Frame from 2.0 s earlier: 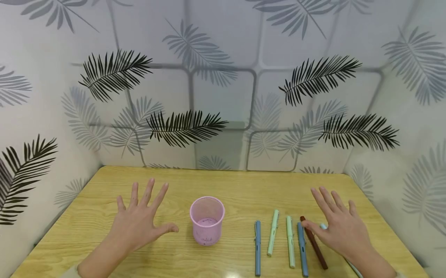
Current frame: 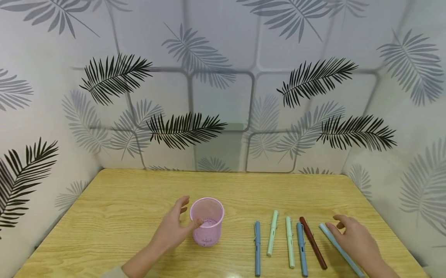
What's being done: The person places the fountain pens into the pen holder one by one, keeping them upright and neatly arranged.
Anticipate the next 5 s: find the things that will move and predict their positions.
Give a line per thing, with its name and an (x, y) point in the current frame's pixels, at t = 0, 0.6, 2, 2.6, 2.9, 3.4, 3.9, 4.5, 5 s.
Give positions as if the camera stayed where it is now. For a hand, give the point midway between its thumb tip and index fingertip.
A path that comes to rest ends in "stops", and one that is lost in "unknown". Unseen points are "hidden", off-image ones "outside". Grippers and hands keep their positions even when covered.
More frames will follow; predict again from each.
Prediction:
light blue fountain pen: (341, 250) (342, 251) (340, 246) (333, 231) (327, 226) (316, 223) (300, 221) (289, 216) (277, 212)
left hand: (199, 201) (207, 205) stops
right hand: (321, 215) (323, 226) (322, 228) (317, 215) (312, 210) (304, 208) (293, 205) (282, 202) (271, 199)

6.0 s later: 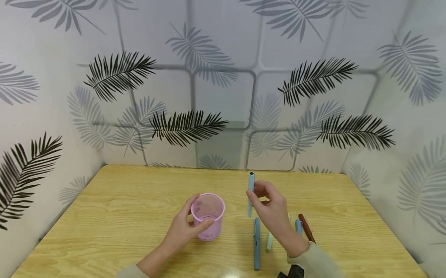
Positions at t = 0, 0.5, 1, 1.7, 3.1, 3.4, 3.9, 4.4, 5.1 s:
light blue fountain pen: (250, 194) (240, 190) (235, 184) (224, 190) (212, 209) stops
right hand: (248, 185) (240, 182) (235, 175) (226, 180) (235, 192) (241, 193) (251, 194) (263, 195) (274, 200)

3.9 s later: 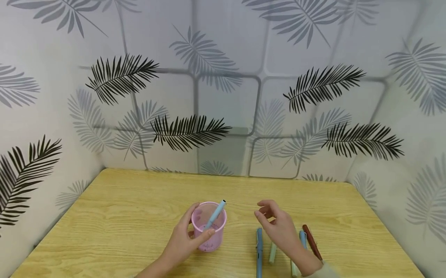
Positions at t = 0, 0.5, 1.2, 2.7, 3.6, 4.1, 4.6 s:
right hand: (254, 203) (266, 204) (278, 210) (308, 230) (305, 235) (305, 232) (304, 228)

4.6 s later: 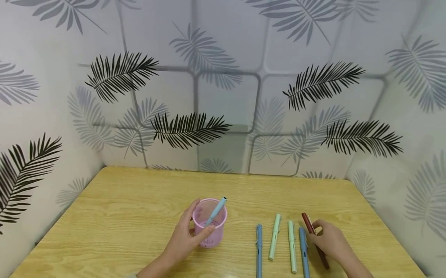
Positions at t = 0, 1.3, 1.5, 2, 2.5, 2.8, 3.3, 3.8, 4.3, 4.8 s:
dark red fountain pen: (315, 240) (302, 220) (296, 216) (283, 213) (271, 210) (263, 205) (251, 202) (241, 199) (230, 200) (227, 208)
right hand: (304, 225) (294, 206) (290, 203) (277, 202) (267, 199) (260, 197) (249, 195) (241, 191) (230, 192) (228, 198)

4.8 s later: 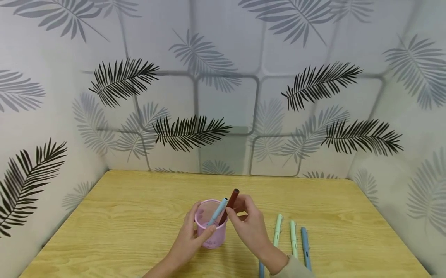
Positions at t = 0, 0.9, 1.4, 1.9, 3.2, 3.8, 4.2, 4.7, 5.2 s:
dark red fountain pen: (228, 208) (219, 220) stops
right hand: (229, 199) (230, 207) (236, 208) (244, 210) (272, 215) (286, 217) (294, 216) (299, 219) (301, 227)

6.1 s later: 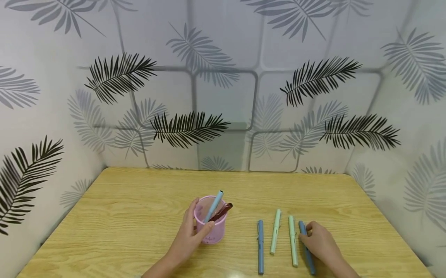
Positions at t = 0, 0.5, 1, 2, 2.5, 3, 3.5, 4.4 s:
slate blue fountain pen: (307, 248) (309, 246) (312, 244) (305, 231) (297, 222) (291, 216) (284, 212) (277, 208)
right hand: (299, 226) (300, 224) (303, 220) (299, 209) (294, 203) (289, 199) (283, 197) (276, 195)

